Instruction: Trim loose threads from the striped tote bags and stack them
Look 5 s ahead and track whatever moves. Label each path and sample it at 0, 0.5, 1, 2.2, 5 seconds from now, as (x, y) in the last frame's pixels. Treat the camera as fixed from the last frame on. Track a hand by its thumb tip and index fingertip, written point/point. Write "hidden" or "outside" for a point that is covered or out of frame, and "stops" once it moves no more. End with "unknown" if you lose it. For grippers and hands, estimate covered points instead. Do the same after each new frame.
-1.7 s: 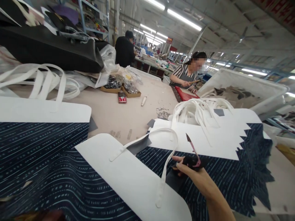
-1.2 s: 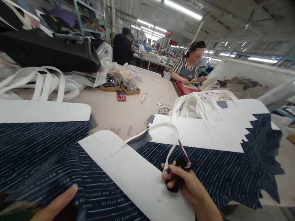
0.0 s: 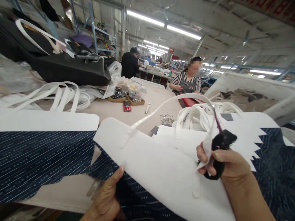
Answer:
black and pink thread snips: (221, 144) (213, 156) (178, 193) (173, 197) (185, 130)
navy striped tote panel with white top and handle: (152, 184) (133, 185) (126, 191) (117, 197) (83, 133)
navy striped tote panel with white top and handle: (219, 169) (219, 169) (219, 169) (219, 169) (191, 159)
left hand: (125, 168)/(128, 162) (138, 169)/(135, 170) (136, 177)/(133, 173) (129, 172)/(131, 171) unknown
right hand: (212, 153)/(205, 155) (190, 151)/(191, 157) (158, 181)/(156, 195) (154, 185)/(151, 196) (177, 125)/(177, 125)

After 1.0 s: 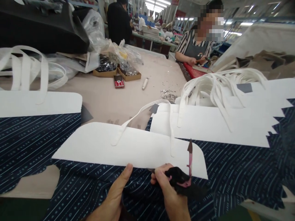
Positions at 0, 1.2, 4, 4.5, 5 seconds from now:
black and pink thread snips: (181, 178) (174, 180) (191, 107) (231, 111) (211, 149)
navy striped tote panel with white top and handle: (124, 172) (116, 177) (59, 117) stops
navy striped tote panel with white top and handle: (217, 150) (217, 150) (192, 143) (194, 144) (162, 157)
left hand: (133, 160)/(131, 155) (125, 156)/(129, 153) unknown
right hand: (158, 166)/(155, 178) (153, 169)/(150, 179) (181, 101)/(181, 102) (215, 101)/(211, 105) (196, 141)/(193, 143)

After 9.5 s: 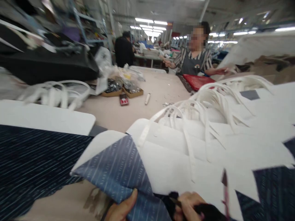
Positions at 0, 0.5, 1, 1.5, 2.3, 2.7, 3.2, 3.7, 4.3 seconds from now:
black and pink thread snips: hidden hidden (227, 177) (228, 178) (231, 181) (203, 193) (196, 201) (194, 201) (190, 202)
navy striped tote panel with white top and handle: (134, 178) (50, 135) (68, 148) stops
navy striped tote panel with white top and handle: (203, 166) (203, 166) (203, 166) (172, 167) (179, 163) (153, 179) (153, 174) (151, 175) (151, 176)
left hand: (138, 189)/(140, 178) outside (88, 145)/(86, 137) (135, 146)/(134, 140) (165, 148)/(161, 144) (140, 174)/(138, 167) (147, 176)/(146, 172) (149, 182)/(147, 173) (149, 184)/(147, 174)

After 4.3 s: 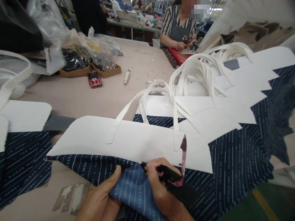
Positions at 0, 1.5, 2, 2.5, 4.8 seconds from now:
black and pink thread snips: (171, 176) hidden hidden (210, 162) (174, 179)
navy striped tote panel with white top and handle: (129, 163) hidden hidden (4, 144) (4, 144)
navy striped tote panel with white top and handle: (217, 134) (217, 134) (217, 134) (217, 134) (117, 178)

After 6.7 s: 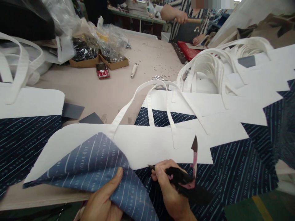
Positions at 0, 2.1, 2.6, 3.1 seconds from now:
black and pink thread snips: (182, 178) hidden (210, 161) (181, 160)
navy striped tote panel with white top and handle: (122, 166) outside stops
navy striped tote panel with white top and handle: (226, 142) (147, 143) (142, 157) (138, 154)
left hand: (128, 168)/(128, 159) (124, 179)/(121, 168) (72, 151)/(70, 148) (120, 159)/(116, 146)

